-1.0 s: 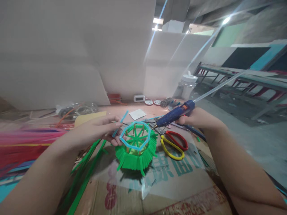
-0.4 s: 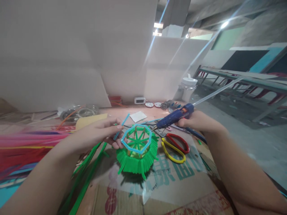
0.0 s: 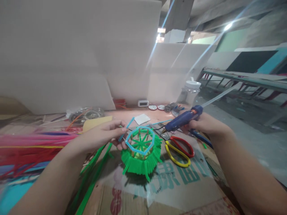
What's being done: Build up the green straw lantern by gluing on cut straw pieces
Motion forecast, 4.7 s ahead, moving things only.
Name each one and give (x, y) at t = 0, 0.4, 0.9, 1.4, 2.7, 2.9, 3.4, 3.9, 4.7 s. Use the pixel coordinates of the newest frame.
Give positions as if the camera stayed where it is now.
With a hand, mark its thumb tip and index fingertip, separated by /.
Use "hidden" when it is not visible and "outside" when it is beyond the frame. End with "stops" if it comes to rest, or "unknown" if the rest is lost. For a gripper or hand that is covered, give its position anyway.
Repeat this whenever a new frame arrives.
blue hot glue gun: (184, 119) (157, 108) (143, 110) (145, 112) stops
short light blue straw piece: (127, 128) (105, 106) (108, 108) (124, 113) (148, 128) (146, 129) (143, 125) (144, 125) (148, 129)
left hand: (130, 128)/(127, 134) (107, 109)/(107, 113) (110, 109)/(109, 114) (121, 119)/(120, 122) (125, 124)/(130, 122) (125, 124)/(127, 126) (129, 128)/(132, 131) (134, 127)/(135, 130) (144, 135)/(145, 134)
right hand: (182, 126)/(184, 130) (157, 113)/(156, 111) (142, 113)/(143, 114) (146, 115)/(147, 113) (160, 126)/(158, 128) (156, 128)/(158, 131) (155, 129)/(156, 132) (154, 130)/(155, 133) (155, 132)/(153, 132)

